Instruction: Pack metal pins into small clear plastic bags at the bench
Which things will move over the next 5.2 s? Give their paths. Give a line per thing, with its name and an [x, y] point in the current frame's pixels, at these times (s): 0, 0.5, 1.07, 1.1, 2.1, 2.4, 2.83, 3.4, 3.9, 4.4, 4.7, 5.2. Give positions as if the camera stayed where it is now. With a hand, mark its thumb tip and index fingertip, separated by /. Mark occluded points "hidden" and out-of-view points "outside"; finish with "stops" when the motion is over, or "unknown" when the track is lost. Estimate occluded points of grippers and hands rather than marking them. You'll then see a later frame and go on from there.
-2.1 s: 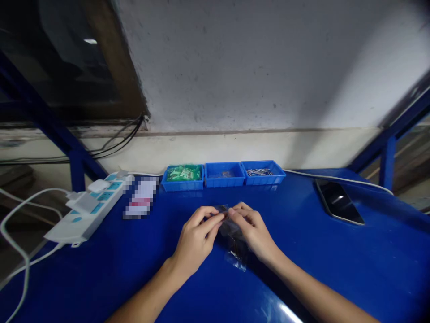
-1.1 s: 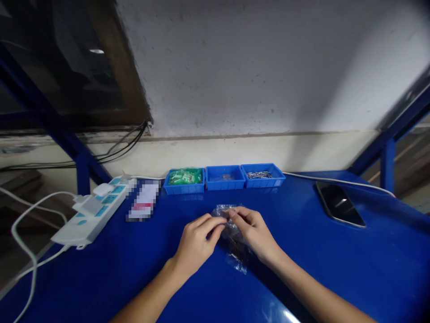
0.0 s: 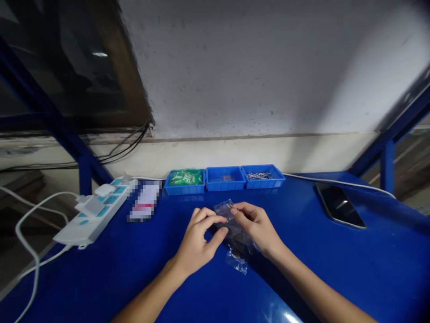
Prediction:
small clear plastic bag with metal pins: [225, 211] [219, 214] [220, 218] [220, 218] [221, 220] [225, 217] [220, 218] [226, 219] [228, 215] [225, 219] [227, 215] [220, 212]
left hand: [222, 225]/[228, 223] [212, 214]/[214, 214] [207, 207]/[220, 220] [209, 208]/[219, 220] [216, 213]/[218, 219] [218, 222]/[222, 220] [212, 209]/[219, 220] [222, 228]/[230, 227] [220, 219]/[227, 226] [218, 220]/[221, 216] [223, 224]/[226, 220] [212, 213]/[216, 212]
right hand: [231, 210]/[229, 215] [226, 217]/[221, 224] [230, 216]/[225, 218] [230, 218]/[224, 219] [232, 227]/[220, 222] [231, 214]/[228, 223] [232, 223]/[223, 220] [229, 213]/[229, 223] [231, 212]/[235, 215] [227, 214]/[225, 222] [229, 213]/[226, 219] [228, 222]/[219, 215]

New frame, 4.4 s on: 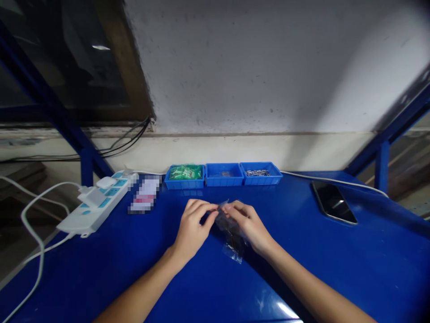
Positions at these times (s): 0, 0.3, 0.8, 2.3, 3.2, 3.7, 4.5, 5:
small clear plastic bag with metal pins: [222, 211] [225, 208] [218, 204] [257, 151] hidden hidden hidden hidden
small clear plastic bag with metal pins: hidden hidden hidden hidden [226, 207] [215, 208] [217, 203] [220, 211]
left hand: [215, 212]/[219, 208] [221, 216]/[224, 212] [211, 205]/[214, 204] [219, 221]/[220, 213] [220, 215]/[223, 216] [211, 204]/[212, 207] [211, 205]/[215, 208] [214, 209]/[219, 213]
right hand: [225, 206]/[222, 214] [226, 205]/[224, 211] [225, 215]/[217, 208] [254, 158]/[252, 158] [226, 201]/[228, 193] [220, 221]/[216, 219] [223, 215]/[219, 214] [226, 211]/[224, 214]

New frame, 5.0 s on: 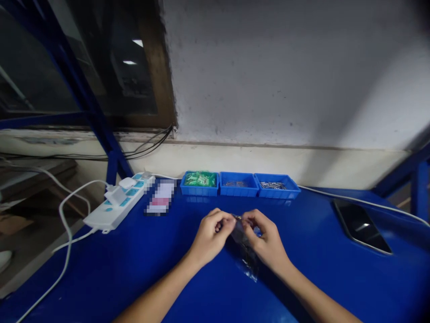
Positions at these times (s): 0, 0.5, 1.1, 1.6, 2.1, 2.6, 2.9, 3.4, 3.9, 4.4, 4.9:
left hand: [231, 219]/[235, 224] [235, 223]/[237, 225] [233, 224]/[236, 221] [232, 221]/[231, 229] [234, 231]/[240, 233] [230, 216]/[234, 232] [227, 213]/[233, 219] [228, 227]/[236, 229] [229, 215]/[231, 217] [232, 225]/[235, 226] [229, 216]/[230, 218]
right hand: [243, 223]/[241, 226] [249, 229]/[236, 221] [245, 217]/[246, 222] [243, 232]/[239, 227] [243, 216]/[243, 226] [243, 225]/[239, 226] [244, 231]/[232, 225] [241, 217]/[239, 227] [249, 229]/[237, 226] [243, 220]/[239, 223] [243, 230]/[235, 226]

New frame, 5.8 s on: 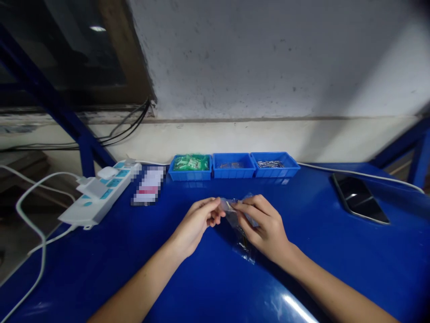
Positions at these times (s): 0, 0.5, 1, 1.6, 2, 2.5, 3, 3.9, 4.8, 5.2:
small clear plastic bag with metal pins: [229, 208] [233, 206] [226, 206] [233, 204] [226, 208] [233, 208] [229, 210] [238, 201] [232, 204] [235, 205]
left hand: [220, 198]/[226, 208] [225, 212]/[234, 212] [222, 200]/[227, 206] [231, 215]/[234, 208] [219, 197]/[225, 206] [222, 207]/[227, 207] [226, 216]/[232, 222] [230, 216]/[241, 215] [226, 209]/[234, 211] [224, 210]/[235, 201]
right hand: [240, 213]/[231, 207] [238, 202]/[235, 213] [238, 215]/[226, 207] [239, 205]/[233, 207] [241, 214]/[227, 207] [238, 201]/[234, 220] [235, 213]/[234, 219] [241, 198]/[238, 209] [243, 212]/[230, 201] [241, 196]/[234, 200]

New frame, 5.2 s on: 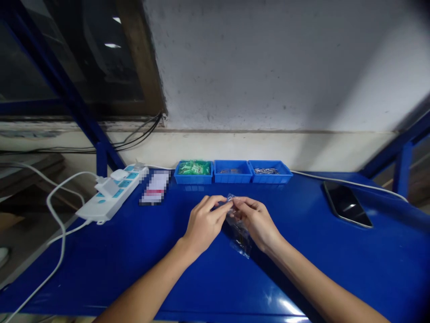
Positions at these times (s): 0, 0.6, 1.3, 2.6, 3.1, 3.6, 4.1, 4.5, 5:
small clear plastic bag with metal pins: [232, 205] [245, 166] hidden hidden hidden hidden hidden hidden hidden
small clear plastic bag with metal pins: hidden [220, 209] [232, 208] [233, 209] [228, 208] [217, 201] [228, 205] [230, 214] [232, 212]
left hand: [223, 209]/[233, 201] [219, 210]/[224, 209] [225, 213]/[237, 209] [226, 220]/[237, 225] [222, 200]/[227, 216] [216, 195]/[217, 196] [223, 202]/[224, 201] [230, 210]/[228, 219] [228, 204]/[231, 214]
right hand: [238, 196]/[232, 200] [253, 173]/[249, 163] [239, 202]/[233, 201] [243, 220]/[232, 220] [241, 221]/[226, 218] [240, 210]/[252, 224] [233, 211]/[236, 201] [235, 214]/[235, 204] [239, 214]/[235, 214]

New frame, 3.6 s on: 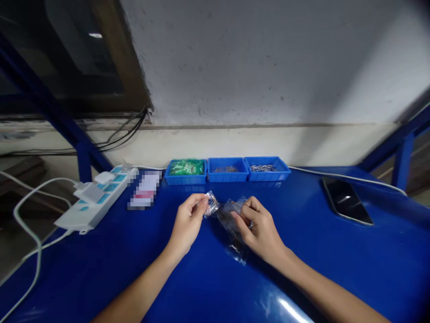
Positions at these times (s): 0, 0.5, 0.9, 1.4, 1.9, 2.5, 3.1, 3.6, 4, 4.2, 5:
small clear plastic bag with metal pins: [211, 205] [223, 208] [225, 218] [227, 217] [229, 215] [230, 214] [227, 212] [229, 215] [230, 213] [233, 209] [227, 213]
left hand: [210, 198]/[212, 198] [218, 206]/[218, 204] [225, 214]/[223, 223] [222, 208]/[227, 218] [222, 213]/[225, 210] [221, 207]/[224, 217] [221, 210]/[222, 202] [221, 208]/[223, 208] [222, 212]/[226, 207] [225, 214]/[225, 203] [220, 208]/[220, 205]
right hand: [236, 214]/[249, 230] [229, 215]/[232, 204] [230, 218]/[230, 206] [235, 218]/[230, 218] [234, 211]/[228, 210] [235, 219]/[232, 216] [233, 209]/[233, 218] [233, 225]/[229, 212] [237, 204]/[234, 218] [239, 206]/[237, 212] [237, 204]/[236, 219]

